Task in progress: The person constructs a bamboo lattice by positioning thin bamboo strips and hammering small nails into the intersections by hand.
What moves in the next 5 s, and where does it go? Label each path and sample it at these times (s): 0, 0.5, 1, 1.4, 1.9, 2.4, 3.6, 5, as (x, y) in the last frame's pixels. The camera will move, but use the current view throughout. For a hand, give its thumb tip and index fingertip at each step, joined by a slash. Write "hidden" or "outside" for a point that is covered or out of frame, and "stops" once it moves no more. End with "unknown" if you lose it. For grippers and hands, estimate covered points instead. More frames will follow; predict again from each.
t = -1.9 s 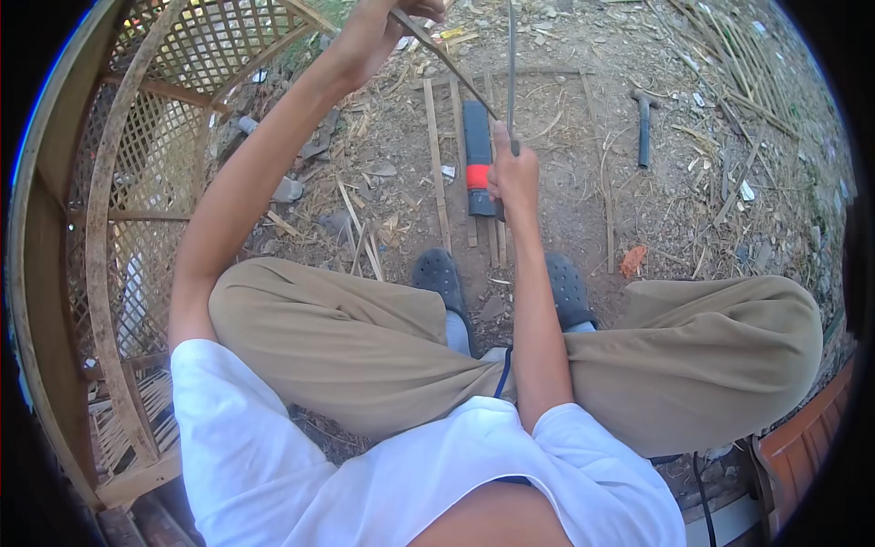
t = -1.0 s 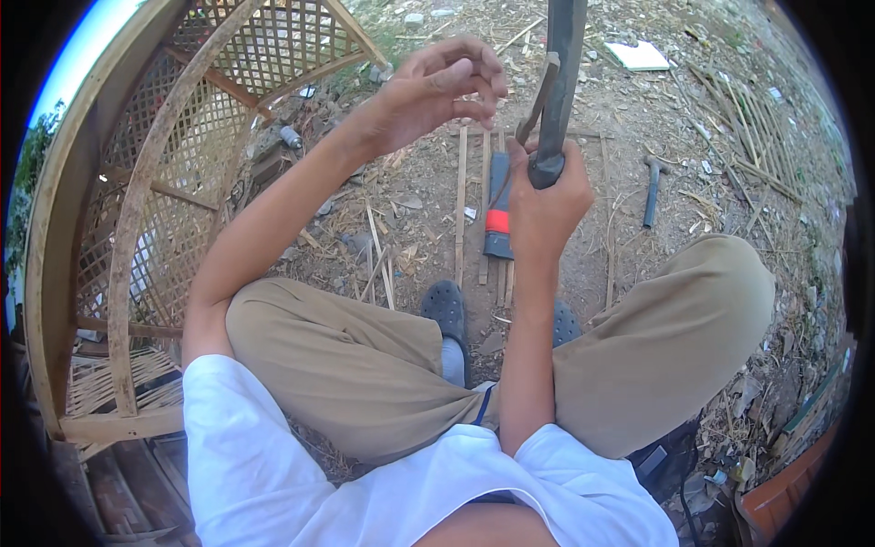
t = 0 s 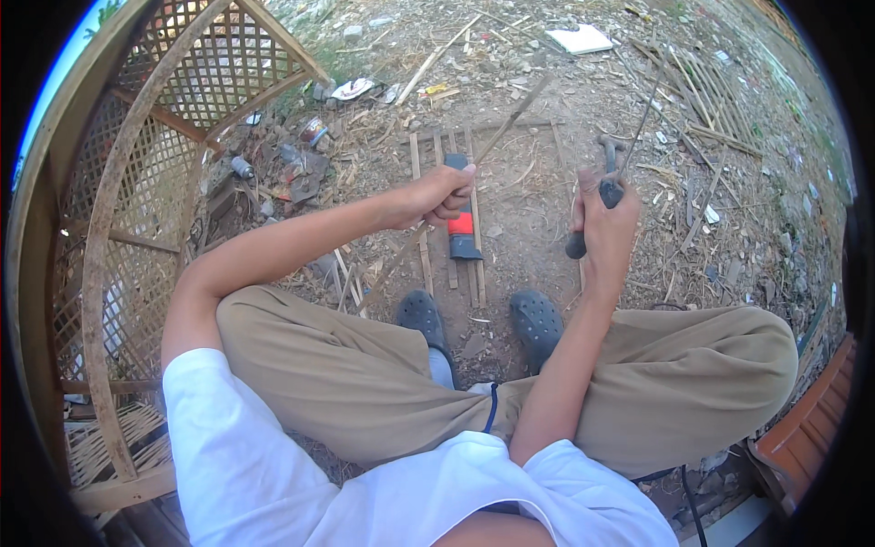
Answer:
machete with dark handle: (629, 153) (500, 171) (528, 153) (502, 37) (540, 197) (585, 206) (434, 181) (505, 177)
thin bamboo strip: (468, 170) (434, 222) (444, 235) (450, 234) (446, 237) (324, 217) (252, 300) (323, 340)
left hand: (475, 168)/(454, 193) (471, 207)/(444, 212) (468, 233)/(451, 237) (470, 236)/(451, 243) (428, 243)/(427, 246) (327, 229)/(324, 227) (245, 330)/(247, 313) (337, 361)/(331, 356)
right hand: (587, 165)/(590, 191) (494, 197)/(520, 232) (523, 179)/(537, 220) (465, 39)/(526, 67) (582, 213)/(617, 193) (613, 191)/(640, 165) (448, 167)/(461, 134) (532, 143)/(527, 136)

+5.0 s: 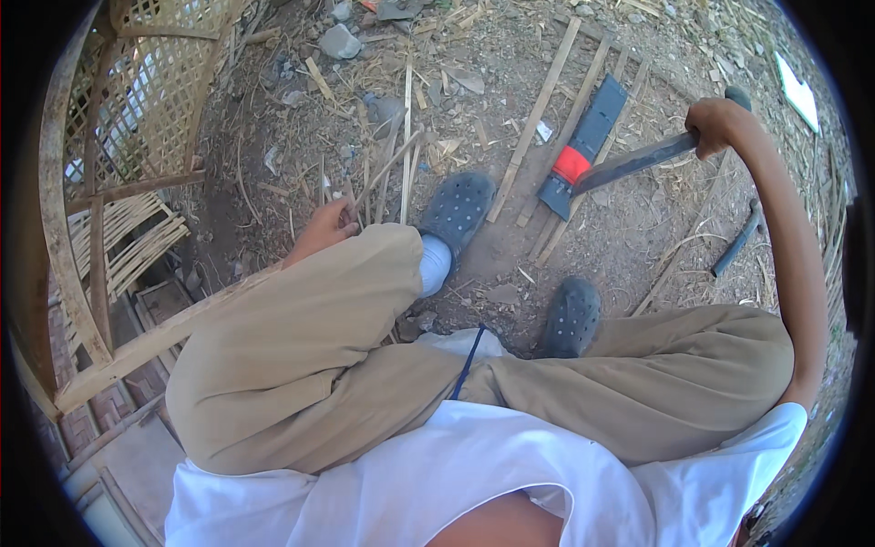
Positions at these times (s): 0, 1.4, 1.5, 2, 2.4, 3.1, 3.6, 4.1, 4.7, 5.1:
machete with dark handle: (654, 155) (652, 189) (651, 189) (648, 185) (647, 190) stops
bunch of short bamboo strips: (392, 167) (396, 166) (396, 164) (387, 163) (393, 168) (399, 139) (408, 139) (390, 149) (388, 150) (384, 155)
left hand: (355, 228)/(351, 219) (384, 206)/(378, 188) (384, 205)/(376, 184) (377, 205)/(378, 193) (387, 207)/(376, 188) (406, 181)/(397, 176) (408, 183)/(398, 175) (394, 188)/(392, 184) (401, 192)/(403, 192) (397, 186)/(401, 195)
right hand: (708, 155)/(707, 142) (705, 207)/(707, 197) (705, 206)/(708, 195) (703, 197)/(705, 187) (701, 200)/(702, 190) (703, 206)/(704, 193) (703, 206)/(703, 194) (703, 204)/(703, 193) (702, 201)/(702, 190) (702, 206)/(702, 197)

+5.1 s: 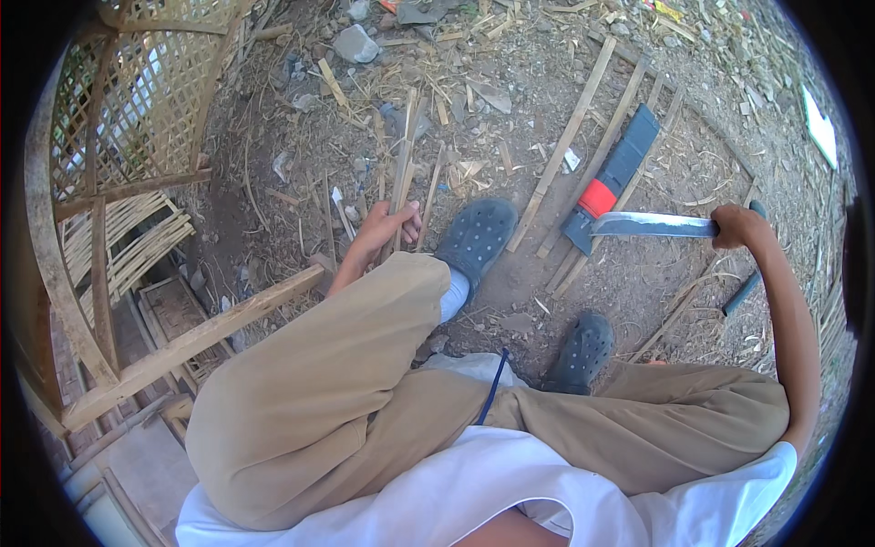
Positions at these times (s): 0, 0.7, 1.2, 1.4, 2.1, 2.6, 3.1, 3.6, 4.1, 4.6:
machete with dark handle: (667, 226) (668, 223) (665, 220) (669, 215) (680, 199) (677, 188) (677, 190) (676, 195) (706, 237) (766, 238)
bunch of short bamboo strips: (403, 178) (428, 171) (392, 186) (375, 182) (299, 203) hidden hidden hidden hidden hidden
left hand: (415, 205)/(418, 213) (430, 211)/(421, 202) (408, 226)/(407, 210) (392, 232)/(395, 215) (307, 288)/(311, 281) (364, 318)/(366, 311) (367, 325)/(368, 318) (342, 273)/(341, 266) (482, 63)/(495, 53) (510, 277)/(514, 261)
right hand: (721, 245)/(722, 235) (723, 241)/(723, 230) (718, 239)/(720, 226) (718, 234)/(720, 219) (720, 219)/(728, 206) (714, 209)/(728, 197) (712, 203)/(730, 192) (713, 212)/(733, 202) (727, 253)/(754, 265) (791, 277)/(798, 270)

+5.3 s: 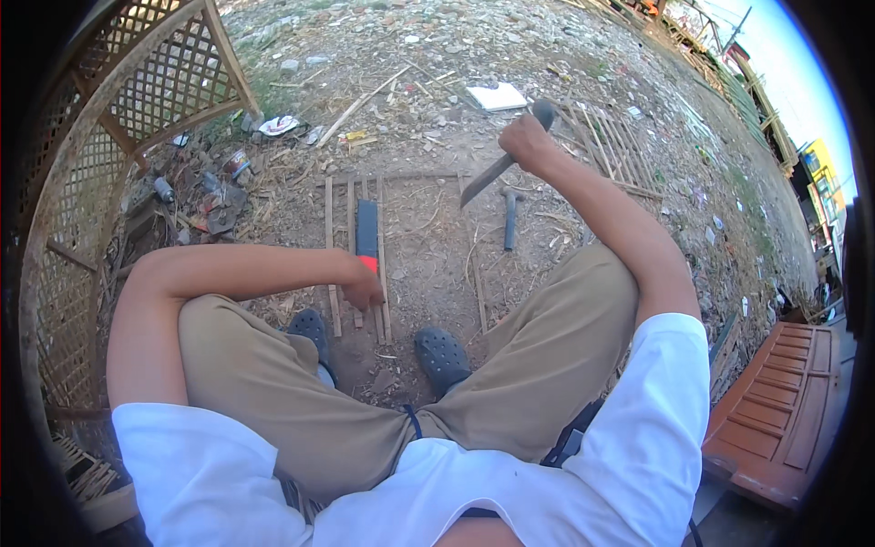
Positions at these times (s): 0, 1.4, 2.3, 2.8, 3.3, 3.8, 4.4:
machete with dark handle: (498, 167) (530, 114) (515, 105) (501, 144) (477, 135) (458, 213) (442, 213)
left hand: (362, 314)/(361, 307) (365, 301)/(361, 295) (367, 307)/(362, 302) (376, 304)/(369, 298) (369, 299)/(367, 292) (436, 246)/(430, 209) (416, 224)/(408, 235)
right hand: (521, 151)/(519, 148) (497, 105)/(504, 108) (486, 136)/(500, 137) (539, 98)/(539, 96) (514, 176)/(518, 175) (488, 152)/(481, 148) (486, 201)/(482, 197)

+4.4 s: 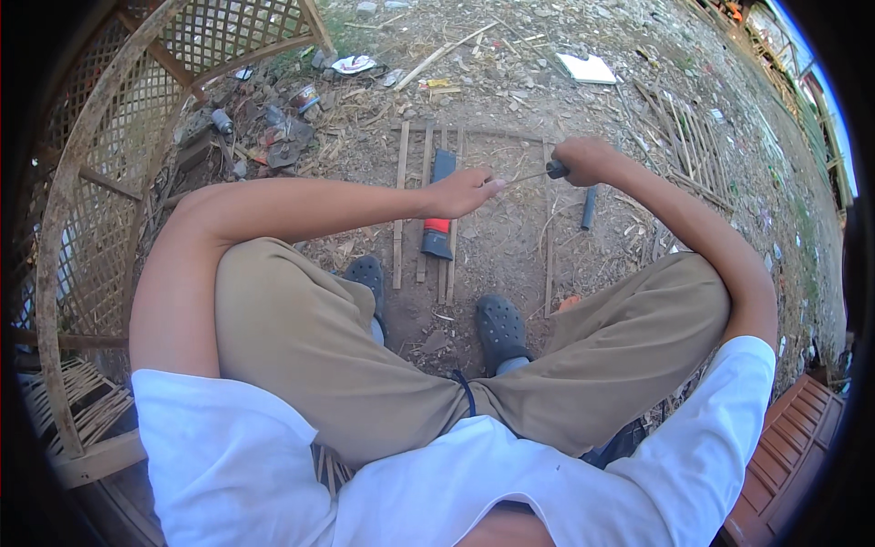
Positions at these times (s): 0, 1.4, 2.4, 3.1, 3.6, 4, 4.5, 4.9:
machete with dark handle: (530, 176) (525, 208) stops
left hand: (504, 184)/(492, 193) (518, 194)/(505, 228) (522, 201)/(503, 226) (521, 206)/(498, 227) (516, 192)/(501, 224) (518, 202)/(498, 229) (513, 194)/(498, 225) (515, 193)/(498, 226)
right hand: (576, 174)/(573, 169) (597, 229)/(601, 220) stops

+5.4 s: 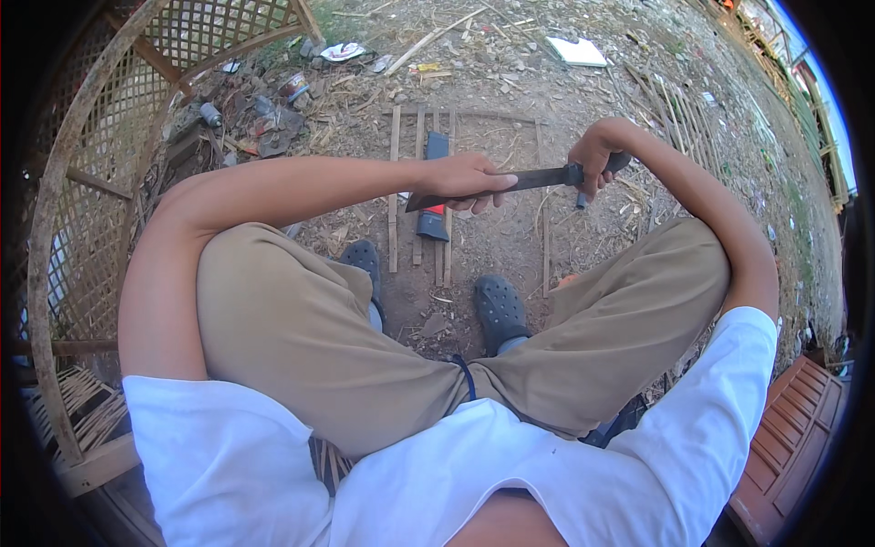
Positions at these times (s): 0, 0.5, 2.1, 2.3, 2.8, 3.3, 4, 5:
machete with dark handle: (520, 181) (499, 197) (519, 213) (489, 202) (427, 212) (442, 202) (439, 181) (273, 316)
black sheath with red band: (435, 191) (435, 191) (405, 158) (355, 144) (328, 141) (353, 128) (388, 150) (277, 271)
hammer with dark handle: (581, 198) (581, 198) (581, 198) (581, 198) (581, 198) (581, 198) (581, 198) (591, 175)
left hand: (509, 181)/(489, 204) (484, 215)/(468, 217) (408, 193)/(411, 189) (362, 148)/(370, 148) (330, 143)/(342, 141) (388, 143)/(380, 137) (396, 156)/(407, 160) (286, 317)/(269, 308)
right hand: (591, 203)/(595, 194) (567, 219)/(574, 208) (526, 268)/(539, 262) (514, 259)/(526, 246) (493, 265)/(499, 238) (475, 240)/(484, 218) (430, 189)/(456, 165) (582, 193)/(592, 194)

